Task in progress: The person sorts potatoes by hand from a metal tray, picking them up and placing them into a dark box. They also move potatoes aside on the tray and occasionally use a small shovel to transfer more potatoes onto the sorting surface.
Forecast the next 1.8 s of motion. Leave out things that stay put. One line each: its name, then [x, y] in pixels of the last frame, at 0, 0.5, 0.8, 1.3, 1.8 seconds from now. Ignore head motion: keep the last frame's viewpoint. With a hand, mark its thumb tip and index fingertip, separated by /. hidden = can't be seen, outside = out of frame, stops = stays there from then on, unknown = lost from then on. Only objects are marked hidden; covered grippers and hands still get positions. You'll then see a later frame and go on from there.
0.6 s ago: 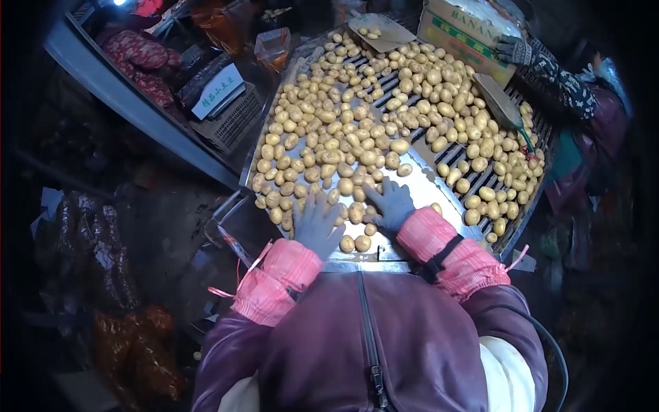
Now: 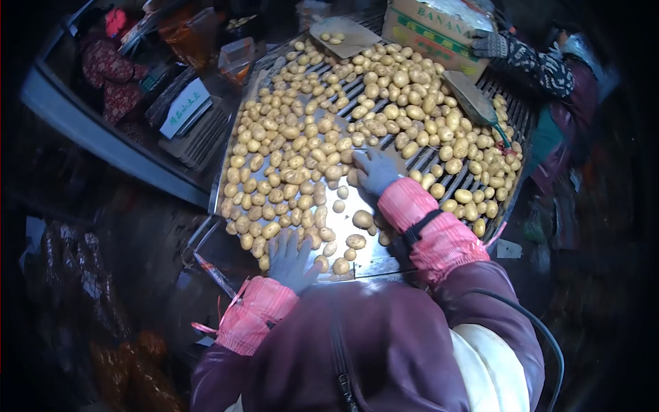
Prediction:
smooth yellow oval potato: hidden hidden [304, 263] [313, 265] [336, 263]
left hand: [319, 265]/[309, 239] [301, 231]/[299, 223] [305, 240]/[315, 242] [317, 243]/[323, 244] [346, 234]/[356, 230]
right hand: [358, 172]/[357, 155] [333, 208]/[333, 186] [408, 177]/[422, 161] [435, 192]/[440, 175] [392, 224]/[389, 199]

